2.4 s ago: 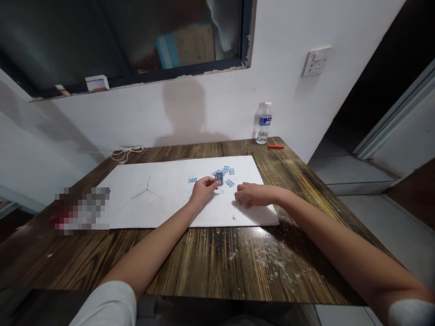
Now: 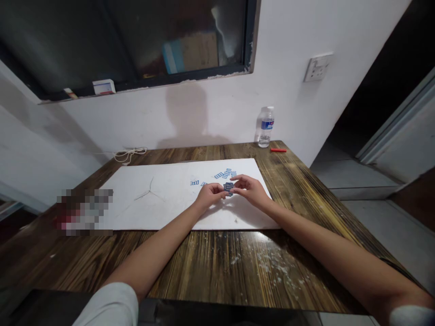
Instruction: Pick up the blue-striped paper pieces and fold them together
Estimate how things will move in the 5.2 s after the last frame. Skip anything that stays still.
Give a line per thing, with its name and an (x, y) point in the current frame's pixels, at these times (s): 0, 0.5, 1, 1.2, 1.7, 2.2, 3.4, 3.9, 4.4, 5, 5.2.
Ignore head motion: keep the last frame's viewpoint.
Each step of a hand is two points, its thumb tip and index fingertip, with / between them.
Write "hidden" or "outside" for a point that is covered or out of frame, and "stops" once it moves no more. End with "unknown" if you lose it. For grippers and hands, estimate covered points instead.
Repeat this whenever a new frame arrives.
stack of blue-striped paper pieces: (228, 188) (215, 176) (217, 178) (218, 179) (218, 179) (218, 178) (226, 183) (224, 183) (219, 179) stops
left hand: (230, 193)/(224, 194) (219, 180)/(214, 182) (220, 181)/(215, 183) (220, 182)/(215, 183) (220, 182)/(215, 184) (220, 182)/(215, 184) (228, 190)/(223, 193) (225, 186)/(223, 189) (220, 182)/(217, 184) stops
right hand: (231, 189)/(230, 181) (238, 189)/(230, 182) (237, 192)/(231, 189) (237, 192)/(232, 190) (239, 193)/(234, 192) (240, 193)/(237, 193) (231, 191)/(225, 192) (232, 189)/(225, 190) (239, 174)/(236, 172) (231, 178)/(235, 173) (231, 178)/(235, 173)

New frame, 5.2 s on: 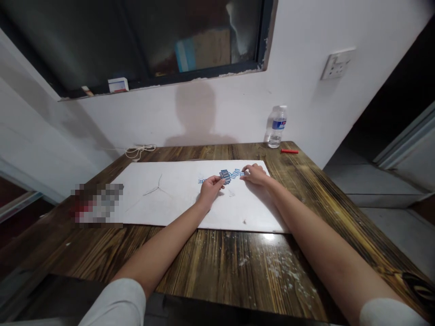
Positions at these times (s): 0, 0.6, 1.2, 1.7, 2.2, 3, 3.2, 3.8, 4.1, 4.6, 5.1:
blue-striped paper piece: (242, 174) (239, 172) (229, 174) hidden hidden hidden hidden hidden hidden hidden hidden
blue-striped paper piece: (237, 170) hidden hidden hidden (234, 173) (233, 175) (232, 175) (228, 174) hidden hidden hidden
right hand: (240, 177)/(243, 172) (237, 174)/(241, 171) (229, 179)/(230, 175) (229, 172)/(231, 175) (233, 179)/(231, 170) (234, 180)/(230, 179) (232, 176)/(230, 178) (228, 177)/(230, 173) (227, 179)/(228, 177) (233, 167)/(234, 172) (237, 174)/(238, 171)

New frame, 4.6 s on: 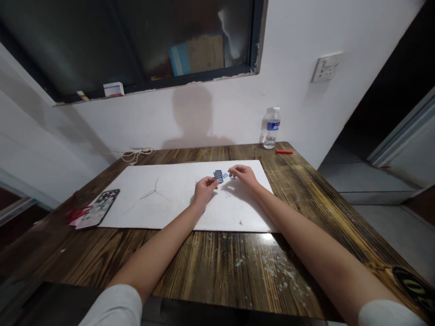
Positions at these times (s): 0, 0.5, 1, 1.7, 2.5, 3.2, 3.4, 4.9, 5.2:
right hand: (229, 169)/(230, 173) (233, 176)/(234, 172) (231, 179)/(233, 175) (230, 179)/(233, 175) (229, 177)/(234, 175) (223, 180)/(224, 174) (222, 181)/(224, 177) (228, 183)/(226, 182) (227, 184)/(228, 181)

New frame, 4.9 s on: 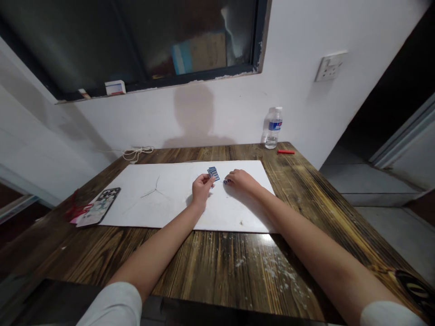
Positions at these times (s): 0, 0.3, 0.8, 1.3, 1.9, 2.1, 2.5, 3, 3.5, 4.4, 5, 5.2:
blue-striped paper piece: (226, 180) (227, 182) (228, 183) (225, 171) (218, 175) hidden hidden hidden hidden hidden hidden hidden
blue-striped paper piece: hidden hidden hidden hidden hidden hidden (225, 182) (225, 184) (227, 181) (220, 173) hidden hidden
right hand: (228, 183)/(227, 182) (227, 184)/(229, 181) (229, 184)/(230, 181) (225, 170)/(227, 171) (217, 175)/(223, 177) (218, 173)/(222, 175) (230, 185)/(225, 183) (230, 184)/(226, 183) (229, 182)/(228, 185) (221, 176)/(222, 170) (218, 179)/(225, 180) (219, 180)/(225, 183)

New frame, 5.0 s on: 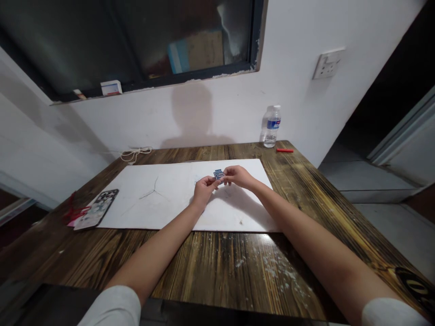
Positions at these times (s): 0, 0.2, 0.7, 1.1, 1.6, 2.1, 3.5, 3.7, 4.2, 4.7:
stack of blue-striped paper pieces: (218, 175) (217, 175) (214, 173) (213, 173) (215, 175) (214, 172) (196, 165) (190, 167) stops
blue-striped paper piece: hidden hidden hidden (226, 188) (219, 173) hidden hidden hidden hidden hidden
left hand: (222, 180)/(217, 183) (220, 178)/(215, 181) (217, 177)/(212, 179) (216, 177)/(212, 179) (217, 178)/(214, 181) (216, 176)/(213, 179) (196, 168)/(193, 170) (191, 169)/(189, 171) stops
right hand: (217, 179)/(224, 180) (218, 180)/(224, 183) (228, 198)/(226, 189) (229, 194)/(226, 190) (220, 171)/(221, 176) (217, 175)/(214, 176) (209, 213)/(200, 202) (208, 213)/(200, 195) (214, 193)/(210, 195) (218, 190)/(209, 185)

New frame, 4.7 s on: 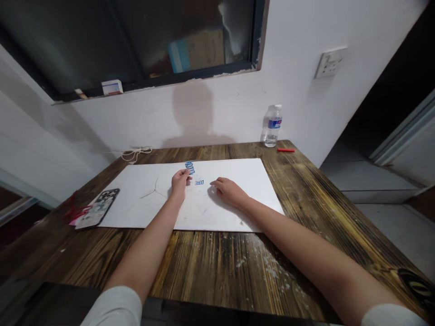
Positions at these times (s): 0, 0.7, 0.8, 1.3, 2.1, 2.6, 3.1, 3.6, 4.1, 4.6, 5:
stack of blue-striped paper pieces: (190, 168) (191, 168) (192, 168) (198, 170) (213, 181) (195, 168) (191, 168) (191, 168) (196, 169) (207, 175) (211, 181)
blue-striped paper piece: hidden hidden hidden hidden hidden hidden hidden (206, 196) (217, 179) (213, 180) hidden
left hand: (191, 170)/(189, 172) (192, 170)/(190, 172) (193, 170)/(191, 172) (199, 172)/(196, 174) (213, 187)/(208, 187) (197, 171)/(194, 174) (194, 170)/(190, 173) (194, 170)/(190, 173) (198, 171)/(194, 174) (209, 179)/(203, 180) (212, 186)/(208, 187)
right hand: (219, 189)/(209, 185) (219, 188)/(213, 189) (217, 186)/(212, 188) (214, 183)/(210, 182) (212, 183)/(216, 182) (207, 200)/(202, 194) (208, 199)/(208, 200) (211, 196)/(203, 195) (218, 180)/(217, 178) (213, 180)/(217, 182) (211, 183)/(217, 185)

